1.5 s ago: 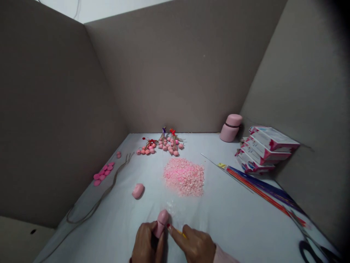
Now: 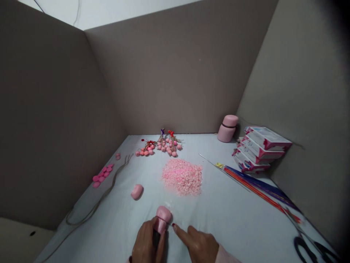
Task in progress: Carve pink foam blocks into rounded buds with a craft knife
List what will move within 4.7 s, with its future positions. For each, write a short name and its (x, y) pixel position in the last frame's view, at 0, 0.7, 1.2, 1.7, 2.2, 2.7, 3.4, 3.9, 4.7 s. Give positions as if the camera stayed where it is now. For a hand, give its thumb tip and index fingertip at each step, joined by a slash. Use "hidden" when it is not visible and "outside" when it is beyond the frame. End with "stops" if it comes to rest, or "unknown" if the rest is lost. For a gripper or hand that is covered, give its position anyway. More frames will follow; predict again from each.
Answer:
right hand: (186, 232)/(174, 226) (183, 230)/(175, 226) (182, 232)/(172, 225) (180, 231)/(170, 224) (182, 231)/(173, 225) (179, 232)/(170, 224) (183, 231)/(173, 226) (179, 232)/(170, 225) (180, 229)/(169, 221)

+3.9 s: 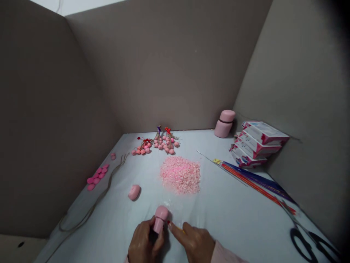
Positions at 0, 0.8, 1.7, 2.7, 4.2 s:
pink foam block with a groove: (160, 218) (159, 216) (155, 211) stops
left hand: (160, 226)/(156, 221) (159, 227)/(156, 217) (154, 219)/(153, 208) (152, 219)/(153, 209) (150, 218)/(152, 210)
right hand: (179, 232)/(169, 225) (179, 228)/(168, 221) (177, 223)/(164, 217) (175, 223)/(160, 215) (176, 221)/(164, 215)

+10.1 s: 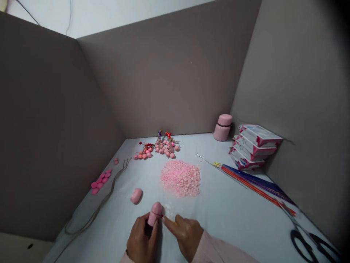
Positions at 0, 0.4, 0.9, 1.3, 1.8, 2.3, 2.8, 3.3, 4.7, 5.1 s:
left hand: (156, 219)/(153, 215) (157, 219)/(154, 217) (153, 219)/(153, 214) (151, 218)/(152, 211) (151, 218)/(149, 214) (151, 218)/(150, 214) (150, 217)/(151, 214) (148, 217)/(148, 211) (150, 220)/(150, 213) (150, 219)/(150, 212)

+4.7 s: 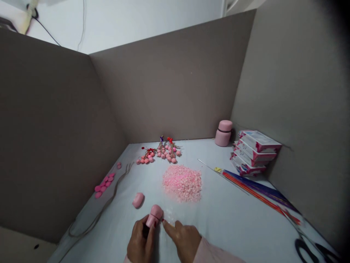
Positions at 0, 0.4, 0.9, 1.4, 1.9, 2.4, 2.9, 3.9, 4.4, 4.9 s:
pink foam block with a groove: (155, 216) (155, 215) (155, 216) (155, 215) (155, 216) (156, 217) (156, 218) (163, 220) stops
left hand: (152, 224)/(151, 217) (152, 224)/(151, 216) (153, 223)/(151, 217) (153, 223)/(152, 217) (152, 223)/(150, 216) (155, 222)/(151, 219) (156, 223)/(154, 222) (162, 227)/(160, 221) (163, 226)/(160, 223) unknown
right hand: (176, 229)/(164, 223) (180, 230)/(165, 221) (177, 232)/(161, 220) (179, 230)/(163, 222) (180, 231)/(166, 221) (176, 231)/(162, 222) (174, 230)/(162, 221) (186, 235)/(173, 227) (186, 235)/(173, 227) (182, 231)/(173, 227)

